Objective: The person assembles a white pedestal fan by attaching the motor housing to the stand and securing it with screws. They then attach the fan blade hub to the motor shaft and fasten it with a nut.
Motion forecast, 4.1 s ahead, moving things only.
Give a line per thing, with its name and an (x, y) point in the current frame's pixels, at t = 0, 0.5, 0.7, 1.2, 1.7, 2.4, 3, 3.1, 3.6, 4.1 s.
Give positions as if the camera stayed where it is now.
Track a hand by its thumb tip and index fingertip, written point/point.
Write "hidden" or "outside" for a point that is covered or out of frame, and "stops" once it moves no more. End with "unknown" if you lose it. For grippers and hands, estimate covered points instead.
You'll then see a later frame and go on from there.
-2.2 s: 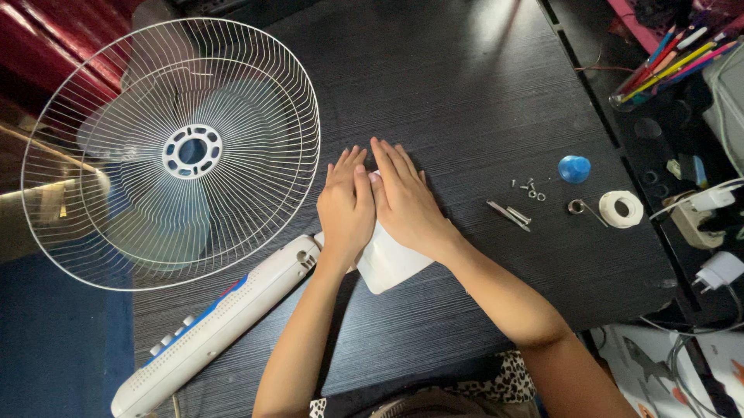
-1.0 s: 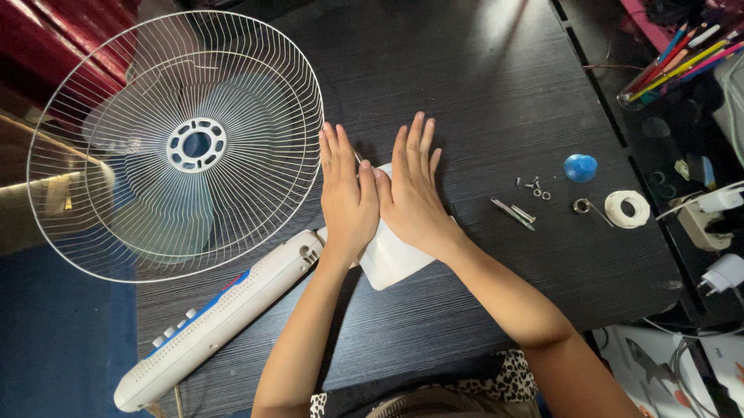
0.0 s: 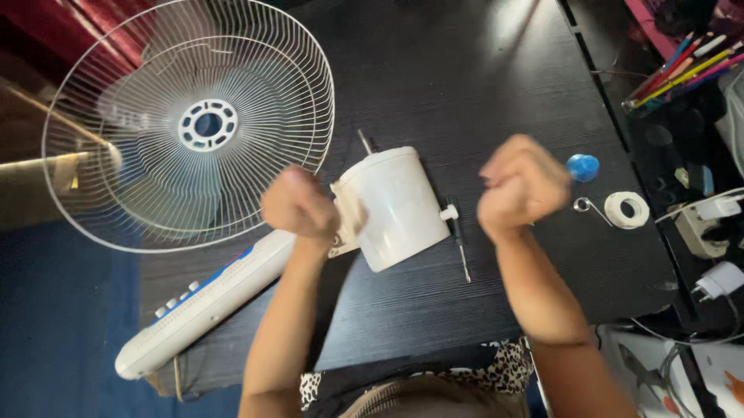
white fan stand column with blue control panel: (215, 298) (224, 297) (228, 294) (268, 330) (309, 330) (399, 322) (406, 306) stops
white fan motor housing: (393, 208) (393, 208) (393, 208) (405, 215) (415, 175) (396, 162) (398, 149) stops
black-handled screwdriver: (458, 238) (458, 238) (477, 240) (488, 249) (488, 241) (488, 226) (445, 232) (443, 232) (460, 248) (445, 231)
left hand: (295, 169)/(316, 182) (301, 255)/(269, 234) (306, 268)/(272, 224) (314, 288)/(288, 259) (333, 261)/(337, 244) (397, 263)/(394, 247) (413, 263)/(405, 246) stops
right hand: (506, 165)/(493, 175) (456, 220)/(472, 194) (467, 220)/(474, 208) (461, 248)/(476, 214) (422, 210)/(441, 175) (511, 213)/(496, 215) (517, 230)/(495, 249) (521, 234)/(498, 250) (448, 259)/(471, 257) (442, 241)/(455, 217)

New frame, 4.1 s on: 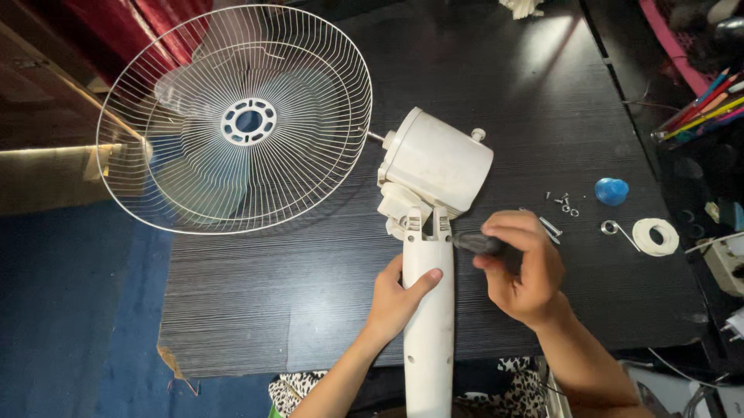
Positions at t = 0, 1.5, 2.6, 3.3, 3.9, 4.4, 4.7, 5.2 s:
black-handled screwdriver: (480, 244) (472, 260) hidden (496, 264) (430, 263) (413, 253) (414, 250) (408, 247)
left hand: (438, 272)/(430, 260) (469, 265)/(466, 238) (461, 275)/(459, 241) (384, 214)/(407, 182) (396, 223)/(420, 195) (389, 221)/(413, 196) (419, 237)/(413, 207) (416, 232)/(415, 210)
right hand: (476, 254)/(490, 231) (474, 278)/(476, 262) (471, 290)/(469, 269) (541, 290)/(550, 273) (412, 274)/(424, 251) (412, 264)/(402, 245) (402, 270)/(406, 260) (390, 268)/(407, 241)

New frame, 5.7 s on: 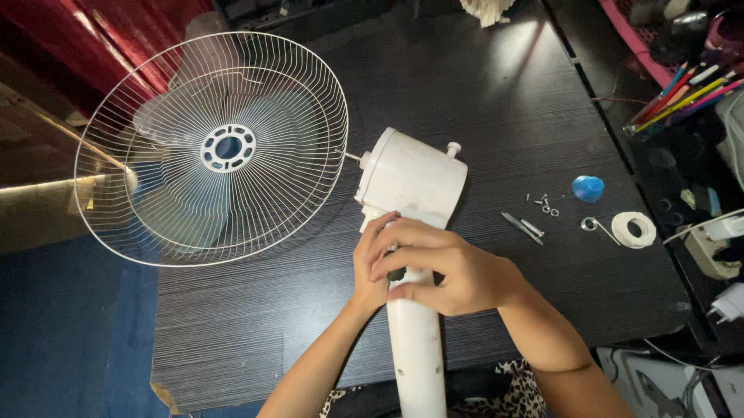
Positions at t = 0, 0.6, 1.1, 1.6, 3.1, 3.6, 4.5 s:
left hand: (398, 245)/(395, 214) (397, 241)/(394, 216) (405, 245)/(395, 215) (383, 240)/(395, 215) (384, 239)/(394, 216) (392, 244)/(395, 218) (392, 242)/(395, 216)
right hand: (395, 301)/(379, 281) (394, 291)/(380, 275) (407, 278)/(377, 269) (411, 288)/(385, 283) (405, 297)/(389, 289) (393, 314)/(386, 291) (383, 309)/(379, 293)

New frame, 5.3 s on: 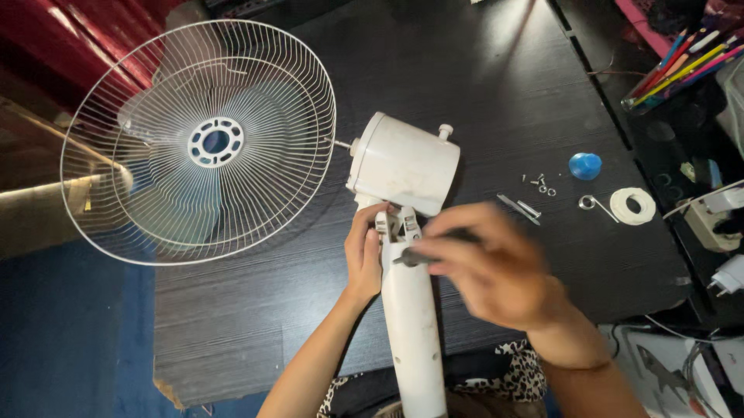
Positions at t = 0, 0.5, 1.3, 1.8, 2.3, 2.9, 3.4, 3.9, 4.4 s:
white fan stand column with blue control panel: (410, 319) (411, 313) (418, 316) (373, 299) (398, 314) (386, 322) (379, 299) (390, 301) (401, 269)
white fan motor housing: (405, 165) (405, 165) (406, 162) (418, 156) (418, 157) (413, 160) (422, 146) (417, 148) (426, 128)
black-handled screwdriver: (428, 250) (504, 245) (490, 243) stops
left hand: (374, 229)/(386, 207) (364, 222)/(388, 200) (411, 308)/(403, 266) (392, 316)/(402, 260) (425, 334)/(410, 269) (426, 329)/(403, 256) (415, 315)/(394, 242) (426, 300)/(389, 230) (434, 263)/(391, 200)
right hand: (443, 257)/(420, 246) (514, 243)/(527, 230) (448, 237)/(434, 217) (454, 217)/(415, 209) (456, 215)/(421, 216) (457, 215)/(432, 208) (456, 214)/(437, 204) (539, 183)/(544, 158) (541, 189)/(546, 151)

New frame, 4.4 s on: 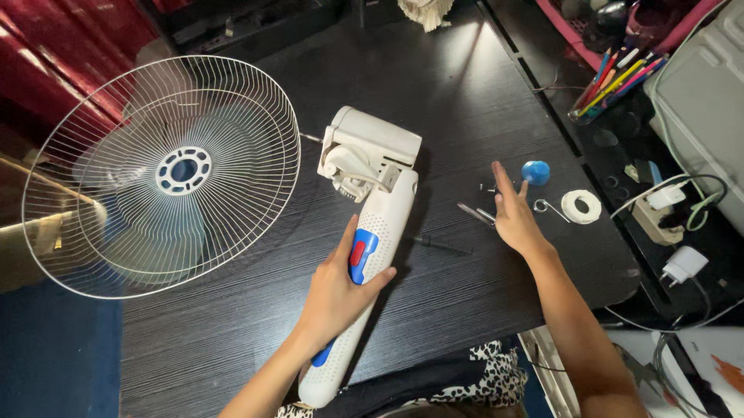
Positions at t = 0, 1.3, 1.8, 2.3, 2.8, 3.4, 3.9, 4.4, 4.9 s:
white fan stand column with blue control panel: (360, 281) (354, 277) (366, 285) (365, 296) (374, 295) (368, 299) (372, 302) stops
white fan motor housing: (372, 146) (350, 135) (349, 136) (347, 144) (348, 146) (350, 158) stops
black-handled screwdriver: (436, 243) (436, 243) (436, 243) (439, 243) (447, 276) (416, 322) (408, 321) (407, 317) (397, 318)
left hand: (391, 273)/(348, 216) (376, 258)/(340, 217) (355, 263)/(360, 249) (364, 267)/(349, 245) (369, 265)/(355, 248) (352, 272)/(337, 241) (359, 277)/(339, 246) stops
right hand: (495, 198)/(496, 162) (382, 188)/(382, 141) (424, 228)/(435, 202) (455, 249)/(458, 230) (478, 275)/(485, 250) (448, 324)/(455, 298) (423, 330)/(430, 304) (414, 325)/(448, 304) (409, 330)/(415, 303)

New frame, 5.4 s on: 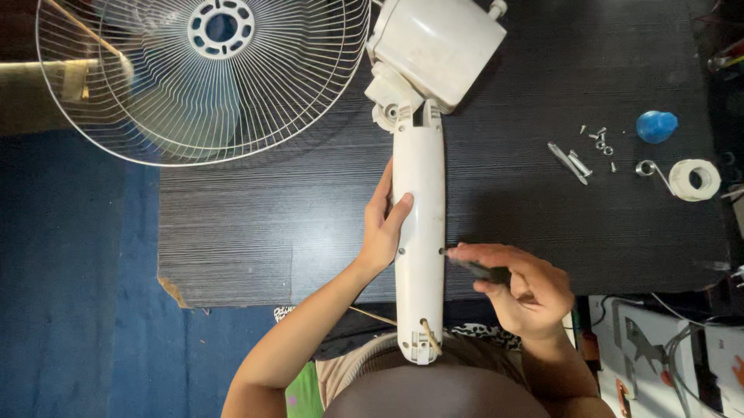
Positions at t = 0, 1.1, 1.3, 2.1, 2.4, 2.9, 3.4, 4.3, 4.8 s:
white fan motor housing: (436, 49) (440, 34) (441, 36) (441, 36) (441, 36) (441, 36) (441, 36) (448, 23) (446, 24)
black-handled screwdriver: (482, 271) (483, 249) (478, 252) (480, 254) (481, 251) (479, 252) (480, 253) (492, 239) (481, 245)
left hand: (411, 195)/(398, 158) (436, 203)/(395, 139) (435, 206)/(394, 140) (437, 208)/(394, 146) (437, 207)/(393, 145) (436, 207)/(393, 146) (436, 208)/(394, 146) (440, 188)/(411, 151) (434, 187)/(417, 144)
right hand: (479, 278)/(483, 256) (469, 255)/(477, 243) (472, 266)/(491, 240) (489, 267)/(498, 256) (494, 276)/(498, 254) (504, 268)/(504, 251) (510, 269)/(505, 257) (500, 251)/(508, 239) (468, 260)/(484, 248)

